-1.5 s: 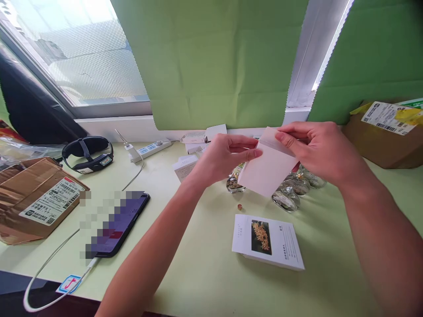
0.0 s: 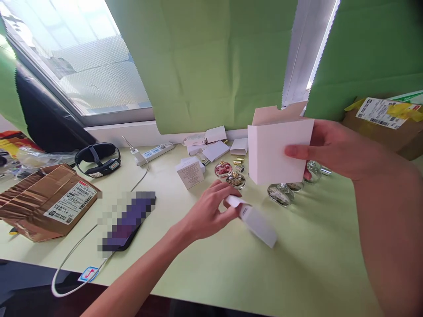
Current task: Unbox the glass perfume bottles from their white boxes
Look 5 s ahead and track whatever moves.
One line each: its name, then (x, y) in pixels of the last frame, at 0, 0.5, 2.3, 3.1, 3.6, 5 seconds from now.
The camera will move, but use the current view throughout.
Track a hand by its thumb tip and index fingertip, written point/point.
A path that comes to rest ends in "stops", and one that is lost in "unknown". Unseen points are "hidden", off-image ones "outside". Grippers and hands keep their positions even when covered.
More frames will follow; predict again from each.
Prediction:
plain white cardboard box liner: (279, 148) (257, 160) hidden (246, 170) (246, 171) (247, 182)
white printed perfume box with flower picture: (254, 222) (244, 199) stops
left hand: (240, 208)/(246, 203) (229, 177)/(232, 178) (227, 183)/(229, 181) (226, 183)/(234, 183) (226, 185)/(234, 183) (234, 196)/(235, 179)
right hand: (283, 152)/(279, 145) (266, 157)/(250, 138) unknown

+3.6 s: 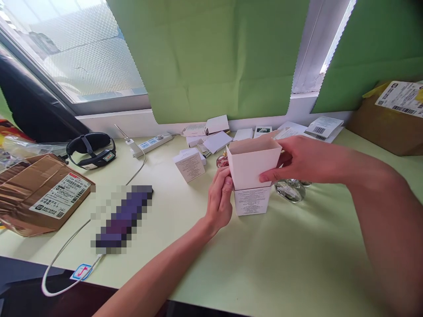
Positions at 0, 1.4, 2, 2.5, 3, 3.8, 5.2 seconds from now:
plain white cardboard box liner: (254, 163) (256, 177) (254, 182) (254, 182) (254, 183) (252, 185) hidden
white printed perfume box with flower picture: (252, 199) (255, 199) (254, 201) (253, 201) (255, 201) (254, 203) (241, 197)
left hand: (230, 179)/(239, 176) (239, 191)/(240, 172) (243, 190)/(242, 176) (242, 185)/(244, 179) (244, 187)/(246, 178) (246, 189)/(244, 176) (230, 180)/(231, 176)
right hand: (264, 179)/(260, 169) (256, 171)/(276, 175) (255, 179)/(267, 188) unknown

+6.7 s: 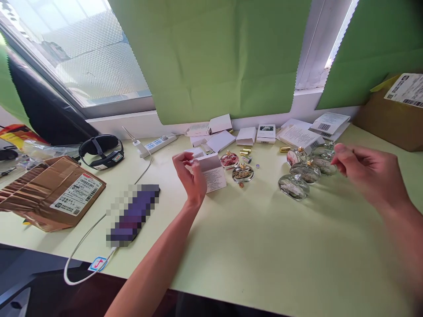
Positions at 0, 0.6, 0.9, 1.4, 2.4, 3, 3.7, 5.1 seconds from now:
round glass perfume bottle with silver sprayer: (293, 187) (293, 187) (290, 185) (281, 188) (276, 186) (274, 179) stops
small gold spray nozzle: (241, 186) (241, 186) (241, 186) (241, 186) hidden hidden hidden (249, 163)
left hand: (194, 162)/(192, 158) (229, 189)/(227, 185) (263, 212)/(266, 215) (262, 209)/(264, 212) (243, 182)/(237, 182) (240, 177)/(236, 166) (240, 176)/(239, 170) (244, 181)/(244, 172)
right hand: (330, 148)/(334, 167) (290, 194)/(291, 177) (287, 193)/(285, 182) (279, 196)/(280, 192) (273, 192)/(275, 185) (279, 185)/(285, 173) (246, 189)/(242, 190) (251, 164)/(249, 164)

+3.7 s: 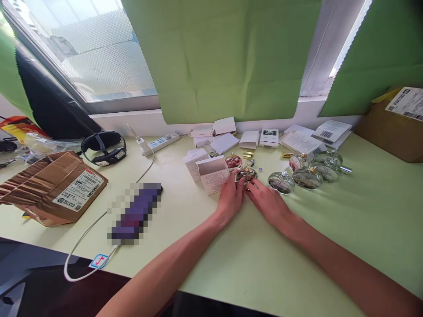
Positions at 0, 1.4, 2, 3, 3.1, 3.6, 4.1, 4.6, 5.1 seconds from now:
round glass perfume bottle with gold neck and amber flowers: (246, 175) (251, 180) (253, 181) stops
left hand: (244, 179)/(243, 172) (248, 183)/(248, 175) (248, 183)/(248, 174) (248, 183)/(255, 169) stops
right hand: (250, 192)/(245, 193) (257, 167)/(255, 167) (252, 172)/(252, 173) (260, 175)/(255, 170) (260, 165)/(257, 163) (269, 174)/(255, 171) stops

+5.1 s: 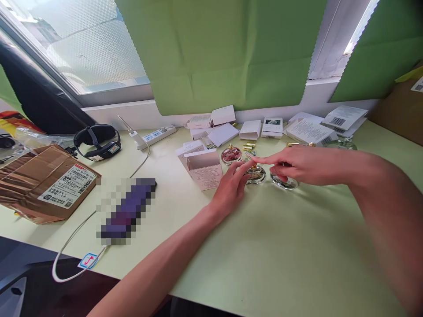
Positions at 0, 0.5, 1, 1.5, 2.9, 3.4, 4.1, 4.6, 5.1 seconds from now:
gold cylindrical perfume cap: (249, 144) (249, 144) (249, 144) (249, 144) (270, 144) (255, 161) (255, 163) stops
left hand: (247, 177)/(256, 161) (247, 177)/(257, 162) (248, 176)/(257, 163) (249, 177)/(252, 160) (250, 177)/(246, 156) (250, 177)/(246, 156) (250, 177)/(253, 165) stops
right hand: (270, 170)/(254, 163) (273, 172)/(256, 165) (273, 172)/(253, 166) (287, 156)/(272, 149) (267, 142)/(257, 140) (253, 165)/(249, 158) (254, 158)/(251, 161) (254, 161)/(253, 162) (253, 162)/(254, 163)

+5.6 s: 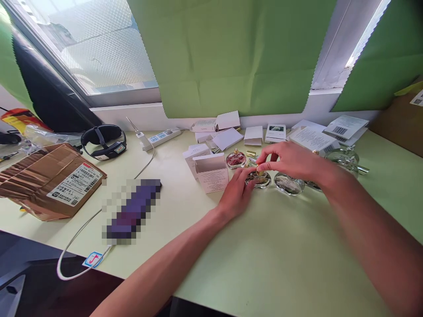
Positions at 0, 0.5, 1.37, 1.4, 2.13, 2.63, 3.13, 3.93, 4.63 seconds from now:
white printed perfume box with flower picture: (211, 174) (211, 174) (218, 172) (217, 172) (231, 174) (244, 186) stops
round glass perfume bottle with gold neck and amber flowers: (260, 180) (259, 180) (257, 179) (256, 179) (264, 162) (243, 163) (238, 163) (247, 165) (244, 167)
gold cylindrical perfume cap: (260, 171) (261, 171) (261, 169) (261, 169) (282, 140) (259, 145) (252, 148) (261, 148) (256, 157)
left hand: (256, 181)/(258, 171) (255, 181)/(258, 171) (205, 167)/(206, 165) (203, 167)/(205, 164) (227, 166)/(229, 165) (241, 175)/(238, 167) (241, 175)/(236, 163) (239, 177)/(235, 159) (238, 174)/(238, 161)
right hand: (258, 167)/(260, 168) (255, 168)/(260, 168) (259, 178)/(254, 171) (259, 178)/(253, 171) (270, 162)/(268, 148) (248, 163)/(254, 152) (242, 165)/(246, 153) (250, 164)/(260, 155) (250, 170)/(253, 162)

